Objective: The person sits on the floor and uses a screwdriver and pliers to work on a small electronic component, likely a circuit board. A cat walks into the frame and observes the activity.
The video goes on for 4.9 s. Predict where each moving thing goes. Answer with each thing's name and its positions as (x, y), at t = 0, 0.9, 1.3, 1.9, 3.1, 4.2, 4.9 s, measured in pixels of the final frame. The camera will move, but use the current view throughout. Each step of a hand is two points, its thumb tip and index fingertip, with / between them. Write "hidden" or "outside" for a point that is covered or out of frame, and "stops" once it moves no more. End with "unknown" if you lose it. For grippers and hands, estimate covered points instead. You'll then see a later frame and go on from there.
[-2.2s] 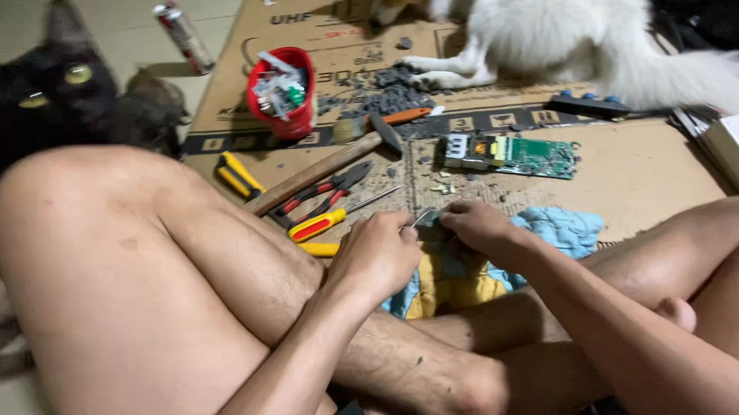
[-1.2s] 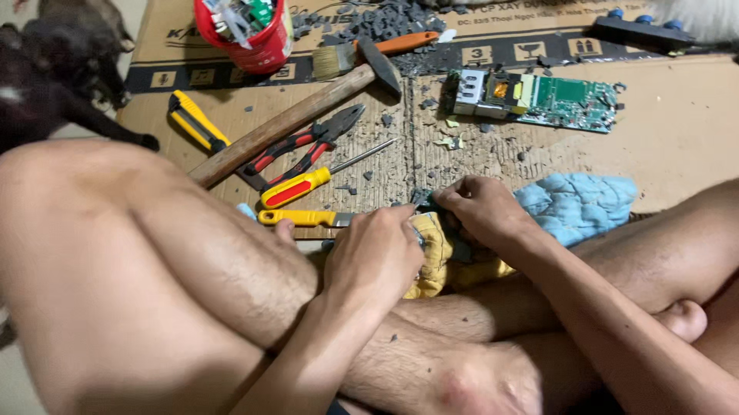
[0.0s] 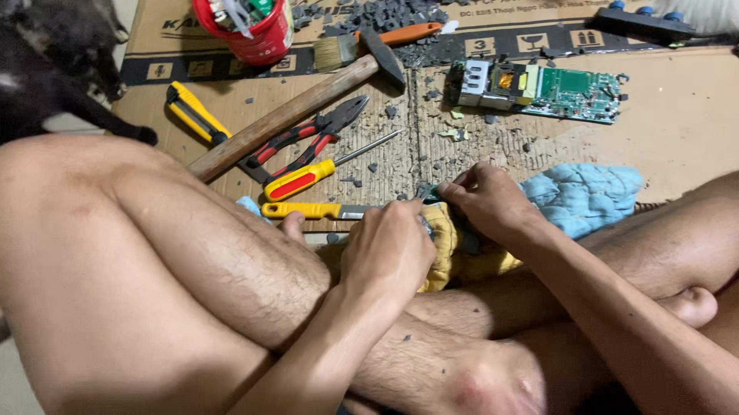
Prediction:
small green circuit board: (431, 193) (433, 193) (431, 194) (429, 193) (447, 172) (443, 188) (451, 171)
wooden-handled flathead screwdriver: (408, 206) (404, 195) (402, 191) hidden (405, 183) (396, 155) (396, 155)
yellow-handled knife: (327, 211) (327, 211) (327, 211) (327, 211) (327, 211) (348, 191) (329, 209)
left hand: (414, 231)/(425, 216) (406, 226)/(413, 218) (401, 192)/(407, 200) (403, 200)/(410, 207) (399, 209)/(413, 190) (394, 179)/(387, 192) (387, 187)/(394, 182)
right hand: (436, 191)/(450, 193) (440, 193)/(451, 199) (440, 192)/(453, 197) (442, 191)/(453, 198) (458, 178)/(461, 177) (445, 175)/(437, 164) (470, 193)/(474, 171)

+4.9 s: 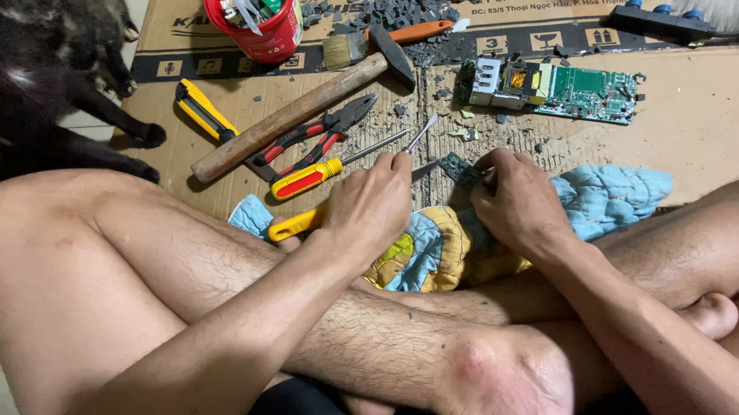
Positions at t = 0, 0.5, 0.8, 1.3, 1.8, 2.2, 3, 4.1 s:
small green circuit board: (460, 172) (445, 187) (437, 201) (441, 199) stops
yellow-handled knife: (335, 210) (329, 206) (328, 211) (331, 208) (334, 191) (332, 198) (329, 187) (331, 207)
left hand: (394, 188)/(401, 183) (420, 177)/(397, 183) (415, 186)/(399, 190) (420, 189)/(407, 191) (425, 194)/(414, 200) (426, 190)/(411, 197) (415, 189)/(414, 191) (425, 198)/(413, 202)
right hand: (479, 194)/(483, 172) (460, 192)/(463, 199) (444, 209)/(444, 217) (446, 205)/(445, 215) (450, 208)/(447, 216) (455, 204)/(453, 209) stops

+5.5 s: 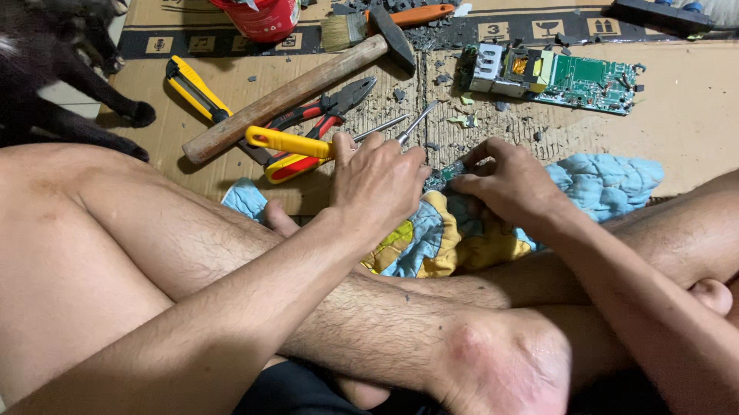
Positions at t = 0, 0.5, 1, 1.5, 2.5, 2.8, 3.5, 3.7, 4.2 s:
small green circuit board: (445, 176) (440, 176) (440, 173) (438, 172) (436, 170) (431, 171) stops
yellow-handled knife: (329, 152) (328, 156) (334, 133) (328, 137) (329, 143) (333, 129) (327, 136) (321, 141) (325, 152)
left hand: (421, 167)/(416, 170) (419, 168)/(411, 171) (422, 169)/(414, 173) (422, 160)/(411, 163) (419, 169)/(410, 171) (413, 166)/(408, 169) (406, 167)/(396, 174) (414, 163)/(401, 167) (416, 165)/(402, 171)
right hand: (448, 188)/(461, 171) (435, 192)/(455, 164) (442, 190)/(453, 157) (437, 184)/(451, 156) (438, 188)/(442, 152) (438, 185)/(431, 150) (444, 184)/(431, 149) (440, 186)/(434, 150) (435, 184)/(437, 148)

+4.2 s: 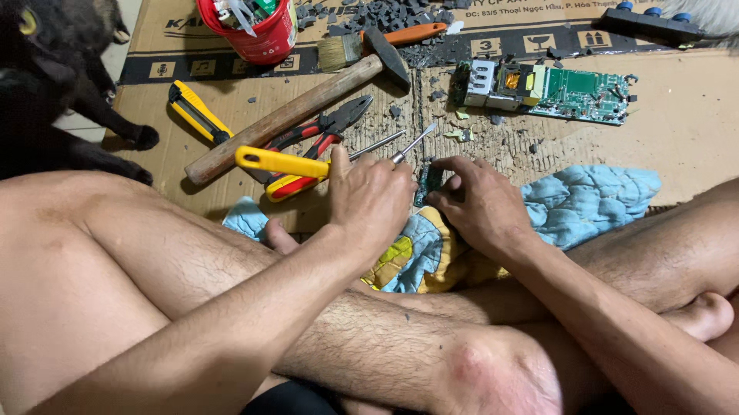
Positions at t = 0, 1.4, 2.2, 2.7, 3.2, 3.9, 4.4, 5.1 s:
small green circuit board: (427, 184) (432, 180) (448, 184) (448, 182) hidden hidden hidden (450, 179)
yellow-handled knife: (323, 171) (327, 191) (338, 229) (350, 223) (362, 214) (358, 208) (355, 168) (350, 203)
left hand: (413, 181)/(399, 187) (410, 179)/(404, 184) (409, 200)/(412, 191) (421, 195)/(422, 196) (432, 195)/(433, 197) (431, 193)/(431, 197) (436, 172)/(437, 180) (434, 202)/(428, 193)
right hand: (432, 198)/(434, 163) (434, 198)/(434, 165) (446, 188)/(448, 174) (448, 190)/(449, 187) (450, 186)/(455, 187) (448, 184)/(458, 185) (442, 185)/(451, 189) (431, 187)/(442, 189)

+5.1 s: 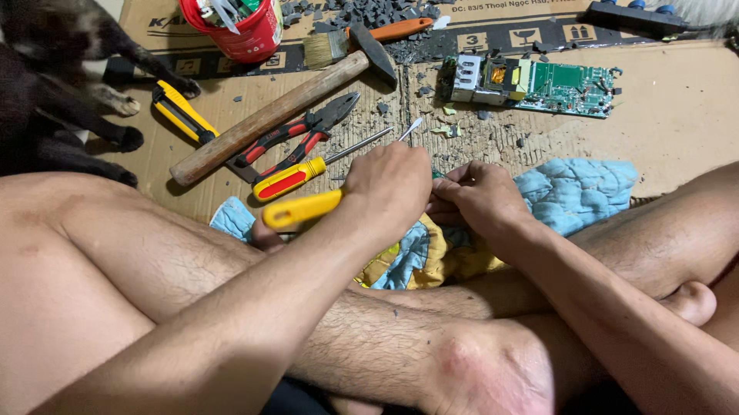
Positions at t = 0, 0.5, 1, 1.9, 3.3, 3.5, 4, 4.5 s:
yellow-handled knife: (337, 201) (338, 221) (342, 225) (322, 219) (323, 223) (326, 219) (338, 213) (351, 206)
left hand: (421, 198)/(415, 190) (412, 198)/(413, 198) (412, 190)/(413, 190) (413, 181)/(410, 186) (424, 172)/(417, 177) (421, 173)/(414, 178) (420, 188)/(416, 195) (422, 183)/(427, 191)
right hand: (419, 183)/(430, 185) (420, 181)/(432, 185) (438, 184)/(448, 186) (431, 185)/(446, 179) (431, 181)/(444, 183) (433, 179)/(445, 182) (433, 189)/(443, 187) (435, 188)/(445, 187)

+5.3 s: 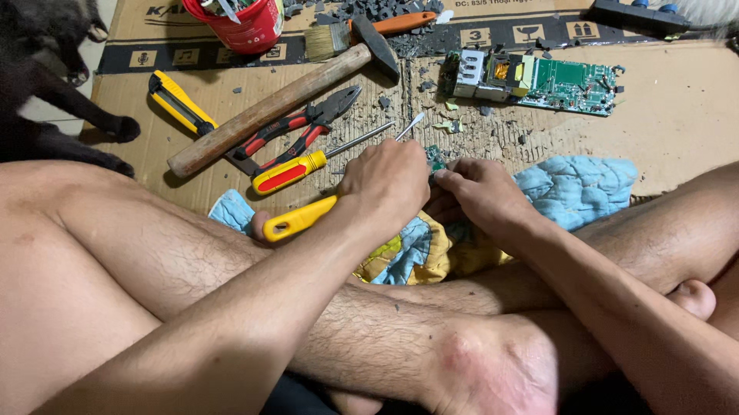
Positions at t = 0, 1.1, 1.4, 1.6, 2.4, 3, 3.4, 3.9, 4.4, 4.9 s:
small green circuit board: (435, 159) (426, 164) (426, 165) (424, 164) (424, 175) (427, 183) (426, 184) (428, 189) (429, 179) (429, 179)
yellow-handled knife: (335, 204) (324, 206) (326, 210) (323, 209) (306, 197) (322, 161) (322, 169) (323, 159) (306, 182) (323, 199)
left hand: (411, 185)/(411, 188) (390, 181)/(398, 183) (394, 180)/(400, 181) (392, 183)/(400, 184) (384, 194)/(384, 201) (394, 183)/(402, 180) (392, 179)/(398, 186) (406, 186)/(393, 194) (396, 182)/(383, 191) (416, 181)/(398, 197)
right hand: (428, 177)/(424, 187) (428, 174)/(427, 186) (428, 176)/(428, 189) (427, 180)/(430, 193) (424, 187)/(432, 192) (440, 182)/(437, 194) (433, 184)/(427, 196) (437, 186)/(436, 198) (437, 185)/(437, 187) (433, 184)/(437, 183)

